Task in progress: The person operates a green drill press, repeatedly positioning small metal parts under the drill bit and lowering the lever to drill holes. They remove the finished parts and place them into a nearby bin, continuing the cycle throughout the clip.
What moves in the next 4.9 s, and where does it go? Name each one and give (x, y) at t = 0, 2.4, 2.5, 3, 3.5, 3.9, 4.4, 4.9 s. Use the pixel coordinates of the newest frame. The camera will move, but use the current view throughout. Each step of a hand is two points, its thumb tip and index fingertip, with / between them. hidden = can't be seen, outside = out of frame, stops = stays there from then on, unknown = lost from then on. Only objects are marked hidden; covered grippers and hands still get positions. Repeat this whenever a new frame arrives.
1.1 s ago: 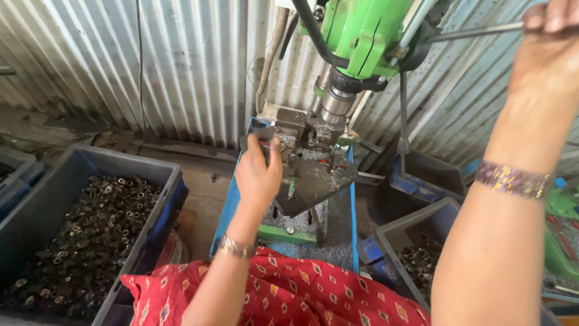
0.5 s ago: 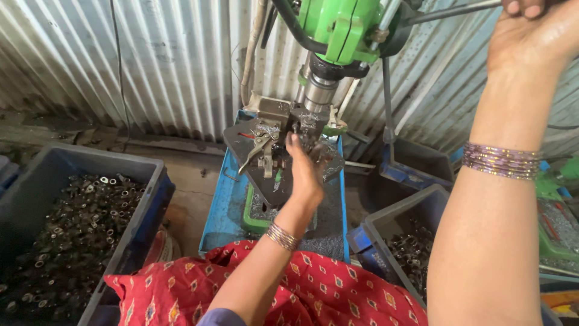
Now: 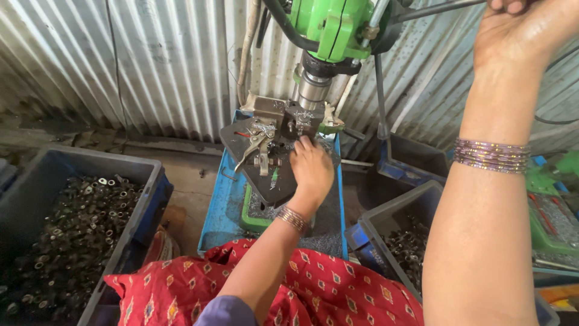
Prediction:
metal toggle clamp: (258, 148) (258, 148) (262, 147) (286, 142) stops
left hand: (331, 153)/(318, 147) (327, 170)/(316, 142) (287, 134)/(267, 113) (272, 99)/(256, 77) (271, 100)/(254, 94) (270, 99)/(254, 95) (270, 97)/(254, 97) (270, 98)/(254, 99)

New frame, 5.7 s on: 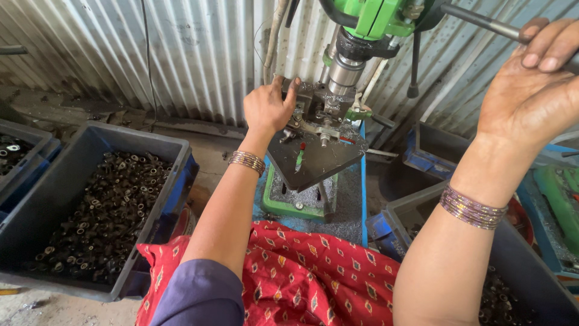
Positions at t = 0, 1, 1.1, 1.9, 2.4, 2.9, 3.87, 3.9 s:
drill press feed lever: (502, 30) (505, 36) (506, 38) (509, 43) (511, 46) (508, 54) (502, 60) (501, 63)
right hand: outside/(552, 62) outside/(555, 73) outside/(556, 75) outside/(555, 82) outside/(558, 86) outside/(557, 96) outside/(555, 105) outside/(554, 106)

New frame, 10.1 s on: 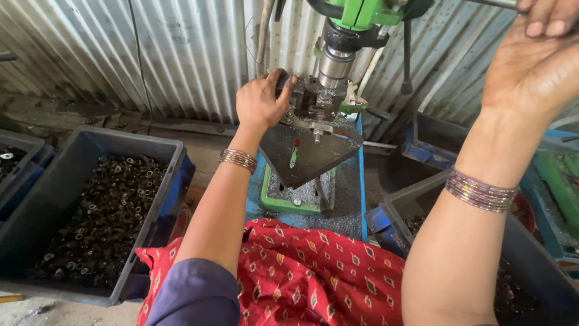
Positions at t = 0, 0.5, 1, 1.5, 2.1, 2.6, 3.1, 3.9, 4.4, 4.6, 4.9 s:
drill press feed lever: (499, 3) outside (503, 4) (504, 5) (505, 11) (510, 17) (511, 20) (499, 24) (487, 24) (483, 26) (472, 39)
right hand: outside/(556, 49) outside/(555, 52) outside/(553, 57) outside/(555, 59) (573, 35)/(550, 66) (557, 43)/(531, 63) (559, 44)/(528, 65) (552, 54)/(533, 80) (560, 49)/(530, 79) (562, 51)/(533, 76) (552, 66)/(527, 79)

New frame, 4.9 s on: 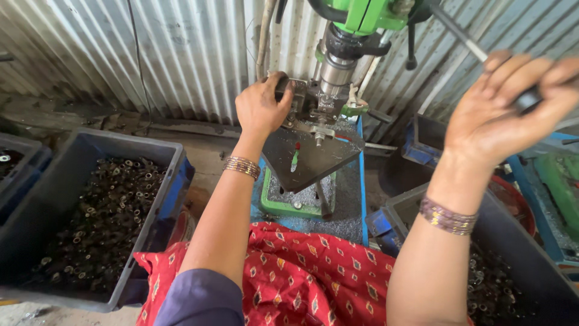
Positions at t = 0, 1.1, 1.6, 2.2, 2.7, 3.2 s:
left hand: (291, 85)/(281, 75) (365, 138)/(354, 126) (344, 200)/(317, 167) (273, 200)/(262, 192) (271, 217)/(263, 213) (271, 218)/(261, 213)

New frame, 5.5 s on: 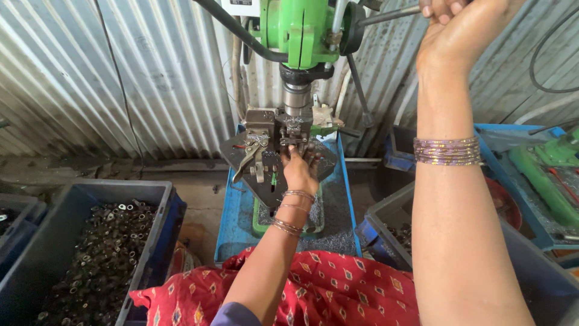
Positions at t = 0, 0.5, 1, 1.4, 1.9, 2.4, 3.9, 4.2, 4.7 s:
drill press feed lever: (398, 14) (399, 15) (399, 17) (407, 33) (407, 39) (459, 58) (408, 45) (409, 51) hidden
metal toggle clamp: (252, 158) (252, 158) (279, 153) stops
left hand: (290, 141)/(284, 137) (297, 154)/(305, 149) (253, 111)/(236, 99) (257, 110)/(248, 111) (254, 112)/(247, 112) (251, 115)/(246, 116) stops

